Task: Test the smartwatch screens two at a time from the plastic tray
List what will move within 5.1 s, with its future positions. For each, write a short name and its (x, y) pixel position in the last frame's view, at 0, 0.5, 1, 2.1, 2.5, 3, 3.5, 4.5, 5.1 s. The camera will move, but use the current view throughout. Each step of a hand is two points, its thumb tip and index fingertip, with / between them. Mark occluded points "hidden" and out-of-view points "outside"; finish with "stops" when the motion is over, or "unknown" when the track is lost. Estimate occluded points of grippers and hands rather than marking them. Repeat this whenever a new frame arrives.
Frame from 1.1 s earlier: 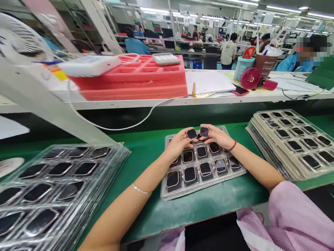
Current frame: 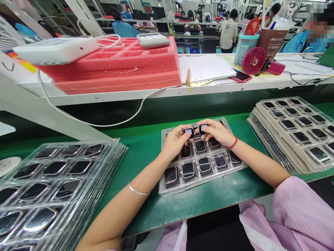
left hand: (192, 133)/(192, 128) (194, 133)/(197, 130) (194, 133)/(197, 129) (193, 137)/(191, 128) (190, 137)/(190, 127) (193, 138)/(189, 122) (191, 130)/(192, 127) (190, 132)/(192, 129) (192, 128)/(192, 126)
right hand: (200, 129)/(197, 125) (201, 134)/(198, 130) (204, 131)/(202, 126) (204, 133)/(196, 122) (202, 135)/(195, 125) (202, 137)/(194, 124) (202, 130)/(197, 126) stops

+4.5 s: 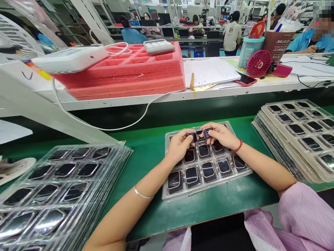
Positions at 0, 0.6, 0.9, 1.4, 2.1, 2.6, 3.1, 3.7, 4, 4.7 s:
square smartwatch: (192, 137) (191, 133) (192, 138) (190, 135) (190, 135) (191, 134) (190, 133) (191, 134) (191, 131) (193, 129)
square smartwatch: (208, 132) (205, 132) (207, 133) (206, 130) (205, 132) (205, 130) (205, 131) (207, 131) (214, 122) (250, 105)
left hand: (194, 136)/(196, 133) (196, 132)/(195, 130) (197, 137)/(197, 135) (195, 140)/(195, 130) (194, 141)/(194, 128) (195, 140)/(194, 125) (195, 139)/(193, 123) (195, 141)/(193, 124) (194, 137)/(190, 121) (198, 133)/(194, 122)
right hand: (206, 134)/(200, 130) (205, 132)/(199, 129) (206, 133)/(200, 130) (207, 137)/(199, 126) (209, 139)/(199, 126) (208, 139)/(199, 127) (207, 139)/(199, 127) (208, 138)/(200, 127) (212, 128)/(207, 117) (251, 103)/(250, 103)

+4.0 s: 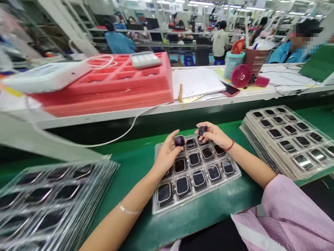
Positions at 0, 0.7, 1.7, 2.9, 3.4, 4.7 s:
square smartwatch: (202, 130) (236, 111) (193, 136) stops
left hand: (182, 147)/(178, 131) (186, 143)/(182, 131) (183, 145)/(181, 132) (182, 150)/(182, 133) (181, 151)/(183, 133) (185, 147)/(182, 137)
right hand: (201, 136)/(195, 126) (237, 109)/(236, 109) (194, 143)/(186, 132) stops

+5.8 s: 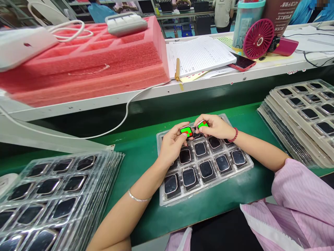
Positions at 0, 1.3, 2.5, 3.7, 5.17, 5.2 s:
square smartwatch: (186, 131) (181, 131) (179, 130) (171, 121) (188, 132) (188, 132)
square smartwatch: (202, 125) (202, 125) (199, 127) (202, 115) (196, 129) (196, 128)
left hand: (189, 133)/(191, 124) (190, 136)/(187, 122) (189, 136)/(186, 124) (170, 116)/(181, 121) (191, 134)/(189, 123) (191, 134)/(189, 123)
right hand: (198, 130)/(194, 127) (202, 132)/(194, 124) (199, 134)/(188, 123) (202, 113)/(196, 118) (198, 133)/(193, 125) (197, 133)/(193, 125)

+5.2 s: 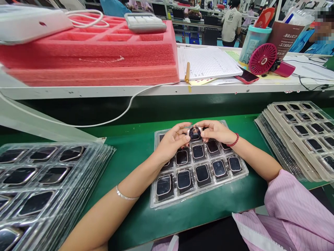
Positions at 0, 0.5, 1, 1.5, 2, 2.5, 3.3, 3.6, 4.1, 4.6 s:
square smartwatch: (192, 133) (188, 130) (184, 134) (165, 141) stops
square smartwatch: (197, 131) (198, 127) (200, 130) (181, 137) (181, 137) hidden hidden hidden hidden hidden
square smartwatch: (194, 136) (194, 136) hidden hidden hidden (198, 129) (191, 124) (193, 129) stops
square smartwatch: hidden hidden hidden hidden hidden (207, 131) (199, 134) (208, 124) (210, 123) (206, 127)
left hand: (192, 136)/(191, 125) (191, 133)/(189, 124) (188, 133)/(187, 126) (164, 137)/(163, 131) (171, 125)/(178, 123) (202, 134)/(201, 131) (193, 123)/(191, 118) (195, 126)/(192, 121) (196, 129)/(195, 120) (193, 135)/(195, 123)
right hand: (199, 135)/(194, 128) (198, 133)/(193, 123) (198, 135)/(194, 126) (187, 132)/(178, 128) (193, 133)/(181, 134) (210, 132)/(212, 130) (196, 138)/(198, 135) (207, 125)/(205, 119) (206, 121)/(205, 121) (208, 131)/(201, 122)

